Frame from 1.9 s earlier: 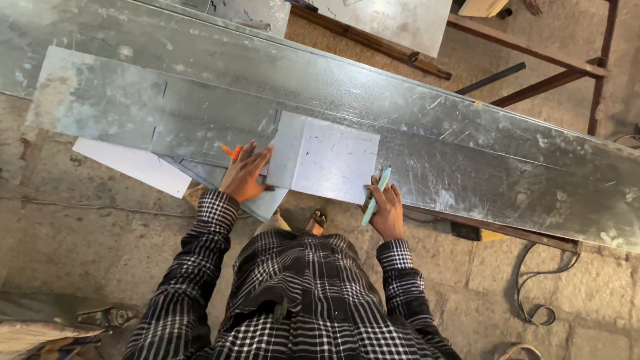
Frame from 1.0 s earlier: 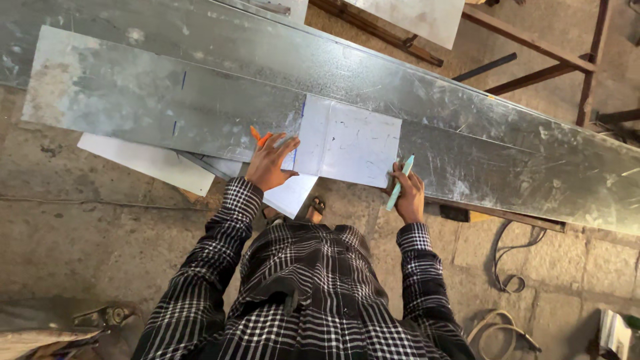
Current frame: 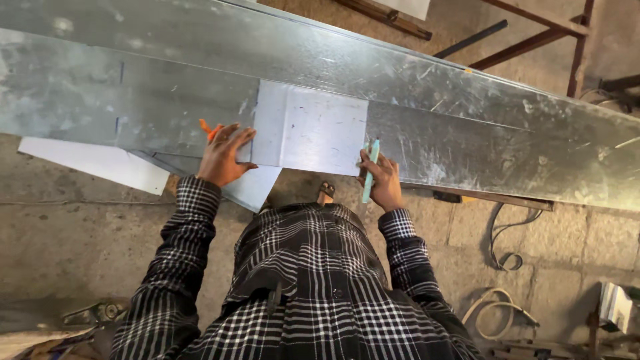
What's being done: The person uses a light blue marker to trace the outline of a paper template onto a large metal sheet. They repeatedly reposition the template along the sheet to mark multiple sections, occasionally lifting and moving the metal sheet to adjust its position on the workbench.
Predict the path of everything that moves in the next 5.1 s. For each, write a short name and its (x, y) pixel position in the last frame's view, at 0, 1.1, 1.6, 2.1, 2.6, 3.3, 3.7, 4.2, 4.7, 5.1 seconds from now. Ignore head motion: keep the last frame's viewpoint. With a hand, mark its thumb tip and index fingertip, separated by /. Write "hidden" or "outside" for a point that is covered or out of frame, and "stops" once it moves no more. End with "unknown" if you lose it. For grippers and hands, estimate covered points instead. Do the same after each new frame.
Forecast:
pale rectangular template: (310, 128) (298, 130) (297, 130) (296, 130) (288, 131) (288, 131) (177, 99) (296, 131) (302, 128) (308, 123)
light blue marker: (371, 170) (392, 138) (381, 178) (389, 183) (382, 180) (304, 172) (322, 165) (350, 170) (356, 170) (359, 166)
small orange pointed tool: (210, 130) (275, 130) (274, 131) (273, 130) (226, 169) (160, 135) (107, 108) (259, 139) (203, 126) (204, 122)
long narrow metal sheet: (320, 130) (320, 130) (320, 130) (320, 130) (375, 151) (336, 139) (297, 123) (285, 124) stops
left hand: (256, 169)/(252, 131) (320, 163)/(324, 129) (320, 163)/(325, 131) (317, 160)/(318, 129) (210, 141)/(214, 153) (15, 130)/outside (179, 108)/(161, 79) (303, 160)/(294, 130) (250, 169)/(243, 120) (249, 163)/(242, 116)
right hand: (359, 180)/(362, 164) (378, 134)/(381, 131) (372, 172)/(375, 167) (377, 175)/(380, 170) (377, 182)/(378, 173) (308, 174)/(302, 160) (309, 169)/(317, 155) (334, 182)/(340, 163) (343, 179)/(352, 162) (345, 174)/(354, 160)

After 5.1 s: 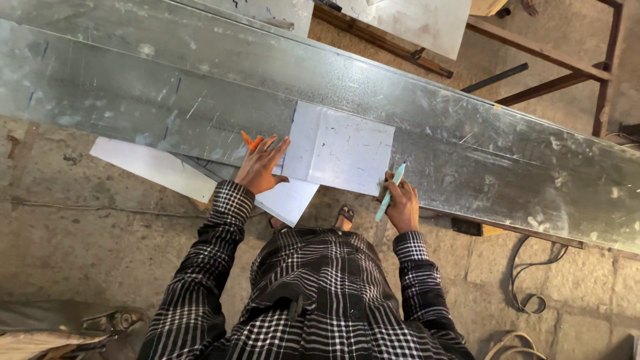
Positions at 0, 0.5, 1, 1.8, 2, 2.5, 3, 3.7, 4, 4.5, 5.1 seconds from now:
pale rectangular template: (339, 149) (339, 148) (335, 149) (325, 147) (322, 149) (320, 151) (319, 152) (320, 154) (342, 161) (397, 173) (401, 169)
light blue marker: (391, 191) (391, 191) (389, 196) (422, 151) (415, 150) (411, 148) (404, 196) (423, 207) (422, 204) (477, 212) (473, 210)
small orange pointed tool: (252, 142) (251, 141) (248, 142) (307, 145) (307, 150) (307, 151) (305, 152) (290, 144) (314, 155) (355, 174) (341, 167)
left hand: (288, 182)/(287, 139) (287, 183)/(286, 137) (284, 183)/(283, 138) (348, 184)/(353, 149) (345, 185)/(352, 152) (345, 186)/(351, 154) (345, 187)/(351, 155) (338, 181)/(340, 148) (361, 188)/(362, 157) (400, 204)/(393, 165) (367, 199)/(376, 167)
right hand: (376, 198)/(386, 185) (380, 196)/(386, 184) (380, 200)/(385, 189) (414, 139)/(412, 138) (407, 137)/(410, 136) (402, 142)/(405, 140) (397, 189)/(398, 186) (414, 198)/(421, 189) (406, 210)/(419, 188) (460, 223)/(471, 204) (458, 218)/(465, 202)

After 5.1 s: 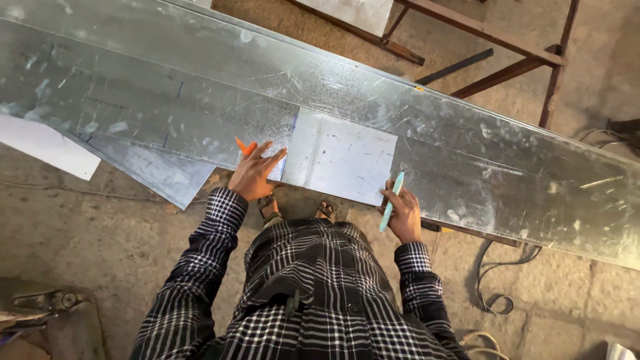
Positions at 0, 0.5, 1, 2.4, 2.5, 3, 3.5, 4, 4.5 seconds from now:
pale rectangular template: (339, 156) (341, 156) (341, 156) (333, 157) (332, 157) (332, 159) (332, 159) (328, 156) (314, 157)
light blue marker: (392, 200) (394, 203) (396, 204) (414, 160) (415, 165) (403, 210) (411, 219) (435, 225) (433, 219)
small orange pointed tool: (246, 148) (253, 149) (253, 149) (300, 150) (299, 150) (299, 151) (300, 151) (292, 153) (302, 163)
long narrow metal sheet: (320, 151) (320, 151) (320, 151) (320, 151) (320, 151) (320, 151) (320, 151) (390, 180) (380, 180)
left hand: (278, 184)/(284, 150) (285, 189)/(289, 155) (285, 188)/(288, 152) (337, 190)/(349, 159) (338, 192)/(349, 159) (337, 194)/(349, 161) (338, 194)/(348, 161) (330, 194)/(339, 159) (319, 194)/(342, 171)
right hand: (378, 208)/(383, 191) (382, 211)/(386, 195) (383, 211)/(388, 196) (404, 152)/(407, 149) (403, 159)/(407, 157) (393, 202)/(396, 199) (399, 211)/(401, 206) (416, 222)/(439, 212) (432, 222)/(430, 215)

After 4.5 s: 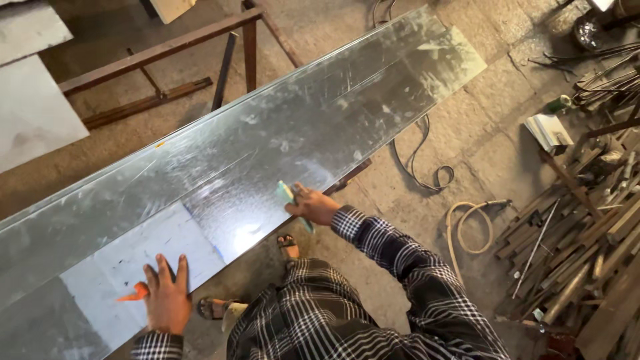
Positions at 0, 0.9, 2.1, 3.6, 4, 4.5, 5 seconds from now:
pale rectangular template: (143, 275) (12, 356) (159, 251) stops
light blue marker: (296, 207) (215, 269) (239, 229) (241, 229) (241, 228) (236, 231) (224, 189)
small orange pointed tool: (136, 293) outside (74, 341) (75, 333) (75, 332) (65, 340) (134, 276)
long narrow metal sheet: (250, 208) (210, 225) (212, 216) stops
left hand: (187, 293)/(183, 256) (85, 349)/(51, 326) (143, 328)/(105, 302) (145, 321)/(101, 299) (145, 320)/(97, 301) (142, 327)/(101, 304) (204, 264)/(183, 233)
right hand: (297, 209)/(291, 206) (211, 268)/(205, 263) (243, 246)/(226, 234) (245, 246)/(230, 232) (245, 244)/(225, 229) (237, 249)/(224, 230) (206, 189)/(209, 185)

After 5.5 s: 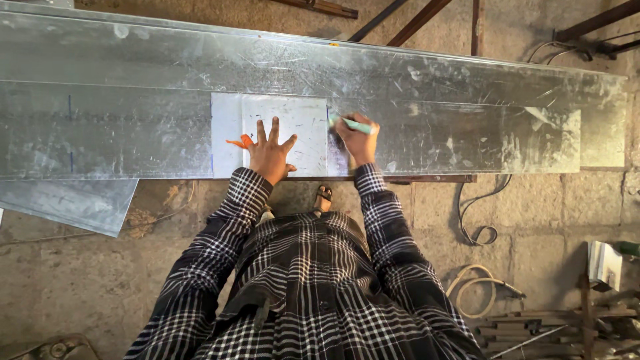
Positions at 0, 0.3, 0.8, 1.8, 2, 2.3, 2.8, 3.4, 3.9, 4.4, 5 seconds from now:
pale rectangular template: (269, 135) (269, 136) (270, 137) (378, 147) (379, 146) (374, 142) (375, 135) (375, 135) (376, 135) (367, 136) (365, 138)
light blue marker: (350, 123) (360, 162) (357, 176) (434, 176) (434, 173) (429, 172) (429, 167) (432, 167) (437, 164) (448, 123) (447, 148)
small orange pointed tool: (242, 142) (243, 142) (242, 142) (329, 149) (307, 156) (284, 156) (290, 148) (290, 146) (289, 148) (336, 138) (334, 139)
left hand: (295, 171)/(296, 136) (296, 171)/(296, 137) (295, 173)/(296, 138) (377, 176)/(375, 143) (351, 185)/(351, 145) (320, 184)/(321, 147) (323, 177)/(326, 141) (322, 176)/(325, 141) (325, 178)/(330, 143) (376, 168)/(381, 138) (375, 170)/(381, 139)
right hand: (339, 120)/(344, 116) (347, 155)/(350, 152) (345, 170)/(349, 168) (419, 185)/(424, 165) (423, 182)/(426, 166) (418, 180)/(423, 164) (417, 175)/(420, 160) (422, 174)/(422, 158) (428, 166)/(431, 150) (437, 114)/(438, 110) (436, 143)/(437, 140)

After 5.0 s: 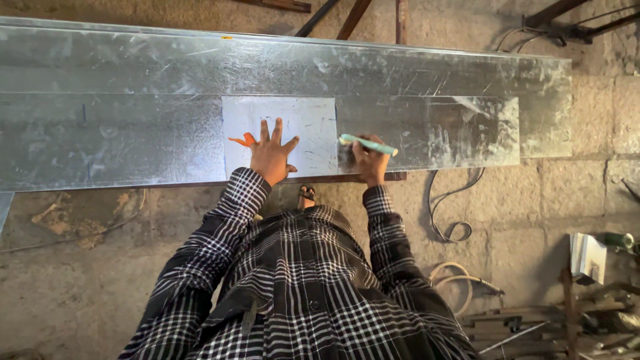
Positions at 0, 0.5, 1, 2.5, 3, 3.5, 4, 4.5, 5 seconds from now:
pale rectangular template: (280, 137) (278, 138) (277, 138) (384, 135) (381, 133) (377, 134) (376, 133) (372, 135) (367, 137)
light blue marker: (368, 144) (364, 161) (376, 165) (437, 169) (438, 168) (435, 170) (452, 123) (446, 122) (443, 164)
small orange pointed tool: (244, 140) (243, 141) (225, 143) (302, 142) (296, 143) (293, 149) (348, 135) (347, 142) (343, 144)
left hand: (294, 171)/(298, 137) (293, 173)/(295, 139) (287, 169)/(283, 133) (336, 177)/(335, 136) (330, 176)/(331, 136) (326, 179)/(326, 138) (387, 166)/(390, 131) (385, 168)/(389, 137) (380, 169)/(386, 140)
right hand: (356, 139)/(358, 136) (352, 157)/(353, 154) (366, 162)/(366, 153) (433, 167)/(431, 153) (425, 170)/(433, 159) (424, 173)/(429, 158) (442, 115)/(443, 110) (434, 114)/(437, 108) (430, 158)/(432, 155)

